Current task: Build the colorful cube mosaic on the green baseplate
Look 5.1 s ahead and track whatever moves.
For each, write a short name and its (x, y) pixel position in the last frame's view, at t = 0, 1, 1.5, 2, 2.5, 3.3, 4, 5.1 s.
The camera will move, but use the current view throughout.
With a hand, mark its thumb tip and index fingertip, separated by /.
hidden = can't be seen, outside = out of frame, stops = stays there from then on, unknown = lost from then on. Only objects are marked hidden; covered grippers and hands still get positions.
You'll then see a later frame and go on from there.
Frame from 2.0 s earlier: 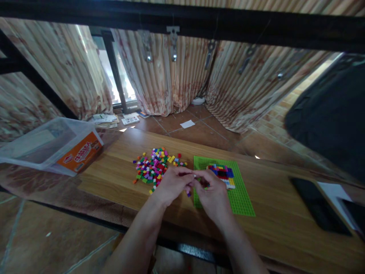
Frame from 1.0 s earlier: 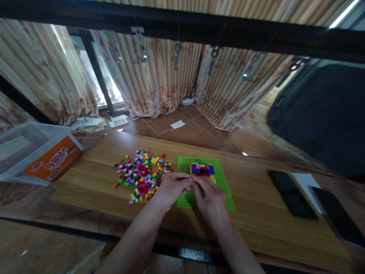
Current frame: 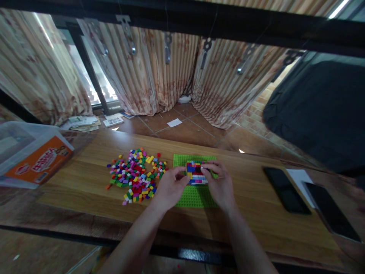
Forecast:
small white brick: (202, 168) (202, 167) (202, 168) (202, 169) (192, 176) (193, 176) (192, 175) (203, 169)
right hand: (203, 168)/(201, 168) (203, 167)/(201, 167) (202, 168)/(202, 166) (202, 167)/(204, 164) (196, 179)/(194, 174) (195, 180)/(190, 177) (194, 180)/(191, 177) (204, 170)/(202, 170)

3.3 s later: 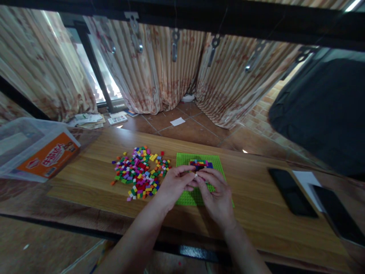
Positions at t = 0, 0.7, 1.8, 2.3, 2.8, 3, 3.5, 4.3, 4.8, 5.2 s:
small white brick: (196, 175) (196, 174) (206, 169) (206, 168) (206, 168) (207, 168) (206, 169) (210, 172) stops
left hand: (198, 174)/(197, 169) (198, 174)/(197, 170) (193, 174)/(194, 170) (193, 176)/(194, 171) (193, 177)/(195, 172) (192, 176)/(195, 173) (194, 180)/(197, 171) (196, 181)/(198, 170) (150, 172)/(157, 173) (143, 176)/(148, 176)
right hand: (198, 179)/(194, 175) (198, 178)/(195, 175) (207, 169)/(206, 169) (207, 169)/(205, 169) (207, 170)/(206, 168) (207, 168)/(208, 166) (206, 166)/(207, 164) (216, 172)/(215, 168) stops

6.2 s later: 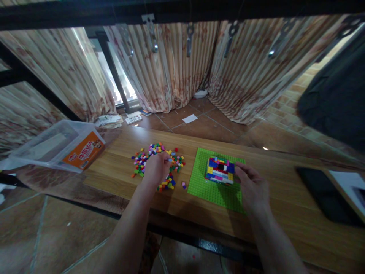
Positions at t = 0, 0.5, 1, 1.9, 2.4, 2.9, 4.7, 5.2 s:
small white brick: hidden hidden (165, 167) (218, 168) (219, 162) hidden hidden (216, 165)
left hand: (169, 162)/(171, 160) (160, 165)/(163, 166) (161, 169)/(164, 171) (220, 171)/(220, 169) (206, 173)/(206, 162) (208, 177)/(211, 168) (204, 175)/(207, 167) (173, 165)/(180, 163)
right hand: (235, 167)/(235, 164) (237, 168)/(237, 165) (235, 167)/(235, 164) (221, 170)/(217, 170) (222, 162)/(220, 163) (221, 162)/(218, 163) (223, 162)/(223, 160) (234, 163)/(231, 160)

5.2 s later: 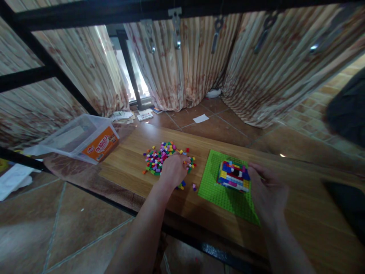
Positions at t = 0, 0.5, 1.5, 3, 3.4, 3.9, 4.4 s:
small pale brick: hidden (189, 164) (198, 161) (236, 169) stops
left hand: (183, 165)/(190, 164) (184, 166)/(190, 168) (197, 162)/(201, 164) (234, 168)/(237, 174) (230, 168)/(235, 168) (229, 167)/(236, 168) (229, 168)/(234, 170)
right hand: (250, 168)/(246, 166) (251, 169)/(247, 166) (250, 168)/(246, 166) (248, 170)/(242, 168) (246, 170)/(241, 167) (236, 170)/(232, 167) (236, 170)/(231, 170)

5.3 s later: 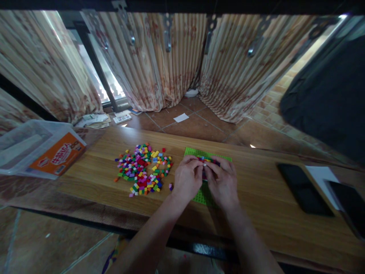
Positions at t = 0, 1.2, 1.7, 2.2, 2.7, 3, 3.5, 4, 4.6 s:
left hand: (201, 166)/(206, 167) (196, 168)/(202, 167) (196, 171)/(197, 163) (196, 171)/(198, 164) (199, 177)/(202, 175) (189, 172)/(192, 169) (135, 143)/(136, 142) (118, 143)/(121, 140) (104, 142)/(108, 141)
right hand: (207, 167)/(202, 163) (213, 166)/(211, 160) (207, 164)/(208, 157) (214, 161)/(216, 154) (224, 159)/(220, 157) (230, 160)/(224, 160) (180, 183)/(176, 180) (141, 201)/(137, 197) (138, 196)/(135, 200)

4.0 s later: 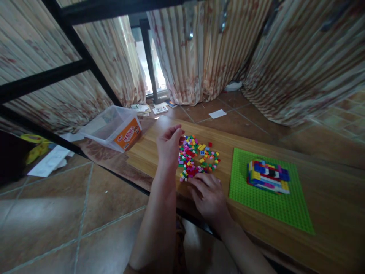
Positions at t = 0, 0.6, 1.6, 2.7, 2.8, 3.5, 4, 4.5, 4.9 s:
small white brick: hidden (185, 179) (274, 175) (271, 173) (271, 173) (270, 170) stops
left hand: (183, 129)/(183, 126) (173, 127)/(172, 126) (252, 174)/(258, 167) (256, 179)/(267, 173) (256, 179)/(267, 173) (252, 181)/(264, 170) (249, 182)/(261, 171) (248, 169)/(255, 164) (203, 136)/(202, 131)
right hand: (192, 185)/(188, 181) (188, 180)/(185, 183) (278, 177)/(275, 176) (279, 175)/(274, 173) (277, 175)/(274, 173) (273, 170)/(271, 172) (271, 171)/(267, 173) (297, 171)/(291, 170) (241, 181)/(236, 179)

